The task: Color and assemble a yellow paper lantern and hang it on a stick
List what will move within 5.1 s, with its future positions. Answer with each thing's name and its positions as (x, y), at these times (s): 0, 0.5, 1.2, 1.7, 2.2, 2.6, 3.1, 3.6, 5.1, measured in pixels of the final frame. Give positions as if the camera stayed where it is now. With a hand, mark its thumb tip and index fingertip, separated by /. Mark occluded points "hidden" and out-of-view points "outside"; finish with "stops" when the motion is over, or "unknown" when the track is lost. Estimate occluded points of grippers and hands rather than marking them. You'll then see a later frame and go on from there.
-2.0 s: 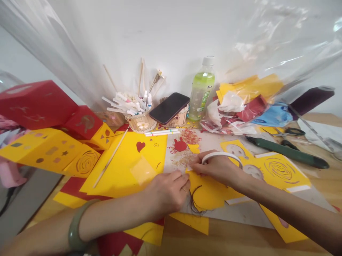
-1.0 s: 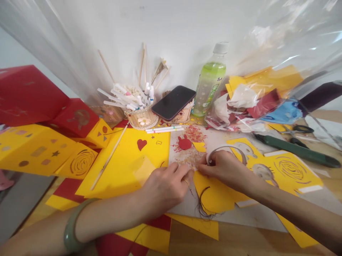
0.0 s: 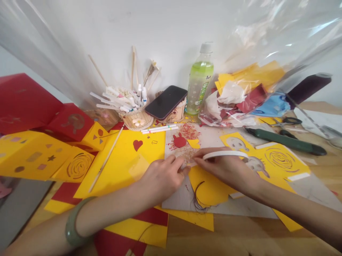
yellow paper lantern cutout: (246, 169) (245, 174) (240, 178) (245, 177) (249, 175) (249, 174) (255, 175) (251, 173) (256, 170)
roll of white double-sided tape: (226, 156) (240, 152) (241, 157) (240, 159) (241, 154) (242, 155) (253, 159) (319, 169) (313, 208)
dark hanging thread: (197, 197) (197, 197) (197, 197) (197, 197) (197, 197) (197, 197) (197, 197) (197, 197) (202, 184)
left hand: (184, 172)/(185, 168) (185, 171)/(183, 170) (184, 171)/(183, 170) (189, 169)/(186, 170) (204, 164)/(201, 164) (205, 164)/(201, 166) (200, 165)/(196, 168) (199, 167)/(195, 169) (201, 189)/(198, 192)
right hand: (198, 158)/(199, 165) (206, 154)/(207, 157) (215, 157)/(212, 161) (218, 159)/(212, 163) (215, 157)/(211, 159) (217, 156)/(210, 156) (225, 160)/(216, 169) (267, 151)/(253, 153) (260, 191)/(255, 196)

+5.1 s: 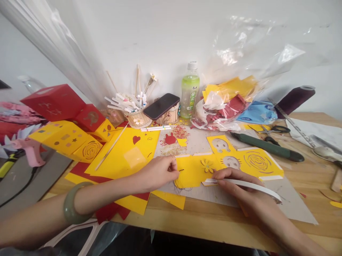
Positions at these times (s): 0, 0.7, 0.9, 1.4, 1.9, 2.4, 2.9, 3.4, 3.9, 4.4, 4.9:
roll of white double-sided tape: (251, 189) (252, 190) (252, 190) (245, 192) (227, 191) (213, 187) (213, 191) (215, 196) (215, 198) (226, 195) (245, 188)
dark hanging thread: (179, 171) (171, 164) (169, 161) (174, 166) (172, 163) stops
left hand: (178, 175)/(175, 177) (162, 157)/(159, 160) (156, 152)/(154, 153) (160, 161)/(165, 164) (175, 179)/(177, 183) (172, 178)/(175, 185) (173, 180)/(171, 185) (175, 183)/(171, 184) (176, 184)/(170, 184) (178, 188)/(175, 180) (176, 187)/(174, 183)
right hand: (217, 175)/(216, 182) (217, 176)/(215, 181) (216, 177)/(215, 181) (209, 181)/(210, 185) (193, 181)/(194, 187) (186, 182)/(184, 188) (185, 182)/(183, 189) (186, 184)/(185, 192) (186, 184)/(185, 191) (192, 181)/(194, 180) (209, 177)/(209, 182)

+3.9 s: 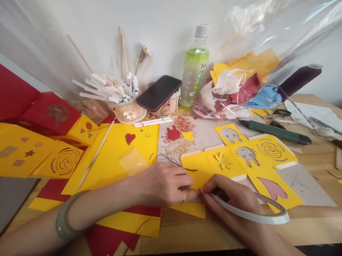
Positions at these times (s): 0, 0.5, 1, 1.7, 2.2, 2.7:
roll of white double-sided tape: (250, 206) (272, 206) (282, 188) (278, 188) (278, 190) (273, 190)
left hand: (196, 193)/(184, 191) (197, 196)/(189, 185) (195, 196)/(189, 188) (192, 195)/(204, 196) (194, 196)/(200, 199) (217, 186)/(215, 181)
right hand: (206, 190)/(206, 199) (219, 189)/(218, 185) (232, 177)/(232, 182) (233, 177)/(232, 185) (234, 177)/(232, 186) (233, 179)/(229, 184)

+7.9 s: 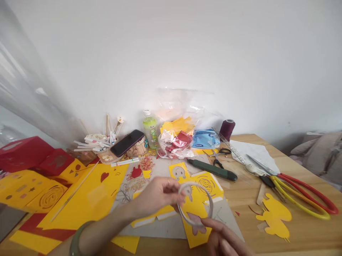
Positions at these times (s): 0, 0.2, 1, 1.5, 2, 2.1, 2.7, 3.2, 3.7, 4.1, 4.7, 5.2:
yellow paper lantern cutout: (186, 192) (186, 192) (179, 195) (174, 198) (169, 224) (176, 235) outside (168, 230) (169, 239) (143, 218) (148, 238) outside
roll of white double-sided tape: (195, 203) (205, 212) (224, 164) stops
dark hanging thread: (128, 196) (128, 196) hidden hidden hidden hidden hidden outside outside outside hidden hidden
left hand: (185, 196)/(183, 194) (199, 212)/(193, 211) (157, 190)/(158, 178) (154, 210)/(160, 186) (141, 216)/(150, 179) (136, 240)/(153, 193) (151, 231)/(153, 227) (136, 207)/(142, 198) (122, 208)/(145, 199) (120, 221)/(122, 198) (120, 228)/(121, 221) outside/(122, 238)

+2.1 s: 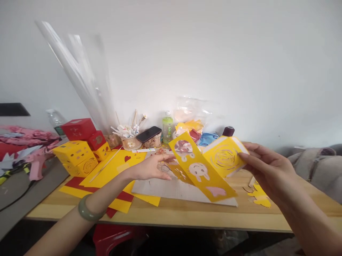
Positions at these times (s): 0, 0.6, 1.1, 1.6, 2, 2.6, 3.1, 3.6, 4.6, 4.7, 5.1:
yellow paper lantern cutout: (202, 167) (201, 174) (196, 168) (194, 177) (177, 167) (180, 179) (189, 196) (197, 184) (189, 169) (186, 168) (178, 165)
dark hanging thread: hidden (182, 220) (212, 194) (217, 210) (211, 211) hidden hidden hidden hidden hidden hidden
left hand: (173, 178)/(181, 157) (188, 164)/(187, 168) (175, 158)/(177, 155) (160, 165)/(173, 164) (160, 171)/(156, 162) (159, 175)/(157, 175) (162, 189)/(163, 178) (189, 199)/(193, 179) (188, 198)/(187, 200) (189, 194)/(187, 198) (187, 184)/(187, 196)
right hand: (237, 151)/(235, 147) (242, 142)/(245, 135) (216, 187)/(207, 175) (218, 195)/(214, 192) (214, 198)/(211, 195) (226, 180)/(218, 176) (217, 179)/(219, 189) (214, 179)/(210, 181) (211, 180)/(214, 175) (209, 179)/(211, 177) (203, 184)/(201, 179)

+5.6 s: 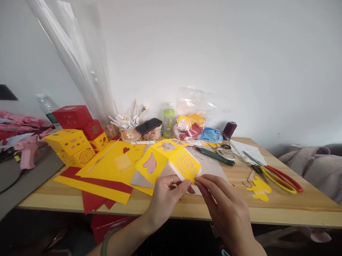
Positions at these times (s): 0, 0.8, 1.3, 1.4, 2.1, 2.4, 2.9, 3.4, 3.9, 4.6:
yellow paper lantern cutout: (168, 161) (162, 161) (160, 161) (159, 160) (164, 149) (166, 135) (176, 143) (173, 150) (178, 143) (181, 144)
dark hanging thread: hidden hidden hidden hidden hidden (159, 150) (169, 158) (181, 180) (179, 170) (180, 173)
left hand: (192, 180)/(193, 190) (192, 182)/(194, 192) (190, 181)/(193, 191) (190, 180)/(194, 188) (171, 155)/(171, 162) (155, 123)/(155, 129) (162, 133)/(167, 133) (172, 148)/(168, 154) (174, 149)/(171, 159) (174, 148)/(161, 161)
right hand: (202, 185)/(194, 181) (202, 185)/(196, 183) (200, 184)/(195, 184) (199, 183)/(195, 183) (220, 155)/(220, 160) (211, 150)/(208, 141) (186, 164)/(179, 167) (190, 164)/(189, 164) (186, 158)/(185, 158) (186, 156)/(186, 161)

